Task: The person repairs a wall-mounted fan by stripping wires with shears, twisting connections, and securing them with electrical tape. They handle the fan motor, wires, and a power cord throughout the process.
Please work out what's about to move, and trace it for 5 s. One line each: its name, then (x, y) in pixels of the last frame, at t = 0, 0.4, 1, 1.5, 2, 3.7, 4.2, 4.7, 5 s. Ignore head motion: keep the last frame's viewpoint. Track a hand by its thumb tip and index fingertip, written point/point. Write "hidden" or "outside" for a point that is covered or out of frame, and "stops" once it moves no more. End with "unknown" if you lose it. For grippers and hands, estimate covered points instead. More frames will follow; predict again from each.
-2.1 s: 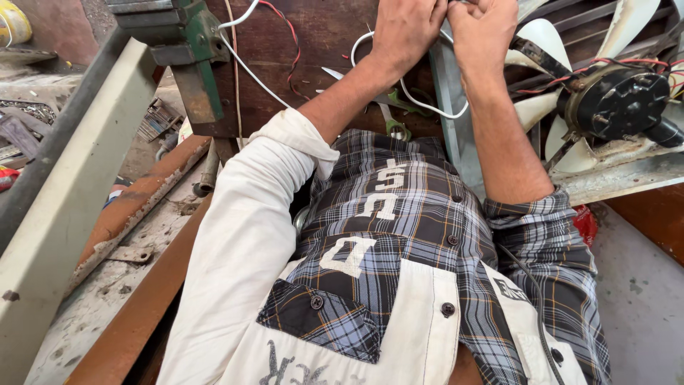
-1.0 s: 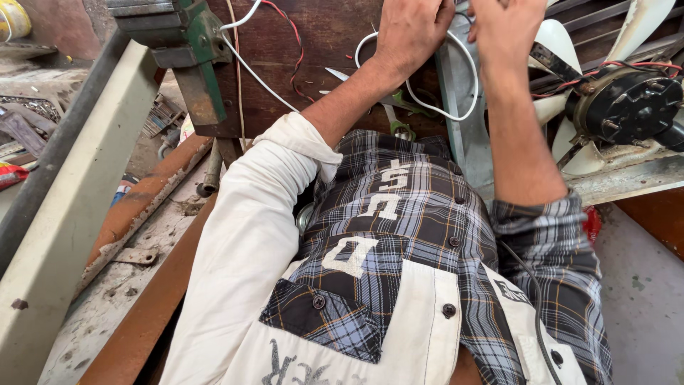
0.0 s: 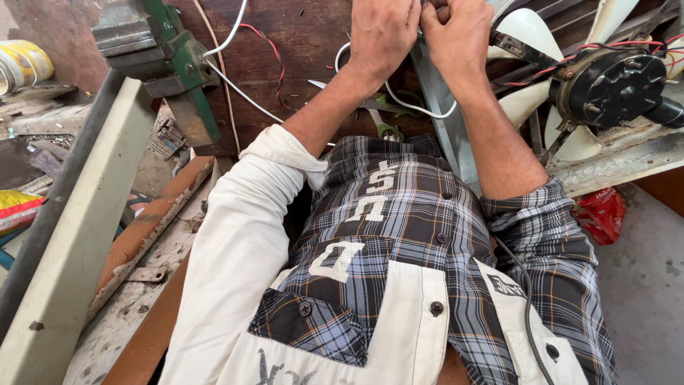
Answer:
white power cord: (402, 103) (400, 105) (398, 101) (402, 98) (400, 97) (400, 99) (399, 98) (397, 96) (394, 89)
right hand: (424, 0)/(427, 7) outside/(430, 22) (436, 1)/outside outside outside outside/(434, 1) outside/(432, 3) (434, 9)/(437, 12) outside

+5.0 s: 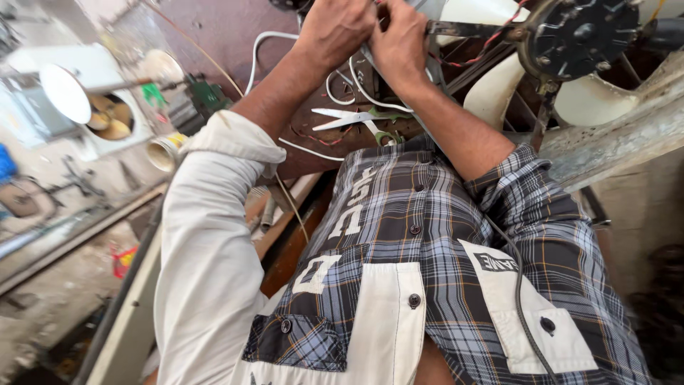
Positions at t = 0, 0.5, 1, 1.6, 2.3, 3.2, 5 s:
white power cord: (369, 98) (365, 88) (365, 88) (364, 84) (378, 87) (375, 85) (369, 87)
left hand: (366, 17)/(361, 13) (350, 13)/(345, 4) (353, 11)/(349, 6) (355, 13)/outside (368, 1)/(362, 4) (363, 6)/(354, 7) (360, 8)/(354, 14)
right hand: (371, 15)/(377, 8) (369, 12)/(377, 15) (373, 11)/(380, 13) (371, 12)/outside outside outside outside

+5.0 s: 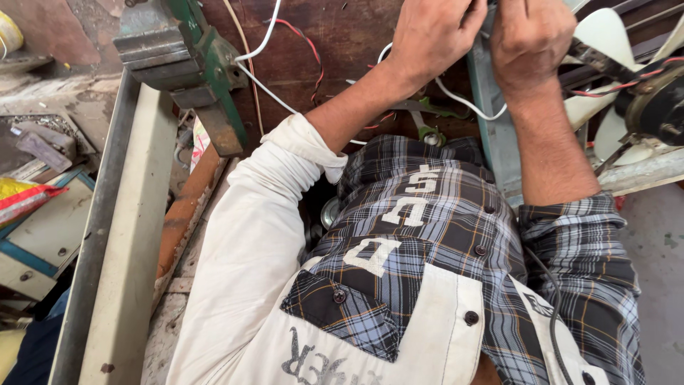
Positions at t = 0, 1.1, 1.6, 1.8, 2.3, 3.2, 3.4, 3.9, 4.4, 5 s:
white power cord: (451, 96) (450, 92) (447, 98) (445, 102) (447, 96) (444, 98) (444, 97) (446, 98) (447, 94) (439, 129)
left hand: (485, 1)/(473, 3) outside outside (468, 4)/outside outside (467, 3)/outside (466, 4)/outside (468, 2)/outside (469, 5)/outside (454, 56)/(461, 33)
right hand: outside/(510, 0) outside outside (491, 2)/outside outside outside outside outside outside (469, 27)/(469, 31)

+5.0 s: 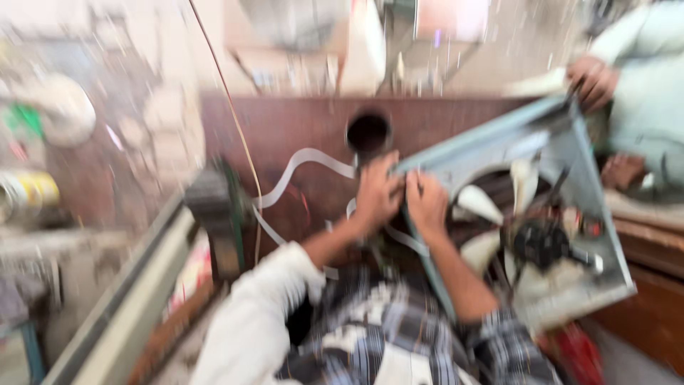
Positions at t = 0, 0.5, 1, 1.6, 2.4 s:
white power cord: (398, 236) (389, 264) (400, 230) stops
left hand: (403, 189)/(405, 176) (392, 219)/(394, 208) (405, 183)/(408, 171) (416, 182)/(415, 161) (414, 192)/(418, 166)
right hand: (410, 174)/(411, 178) (402, 202)/(405, 197) (428, 171)/(430, 163) (423, 162)/(422, 154) (425, 164)/(423, 159)

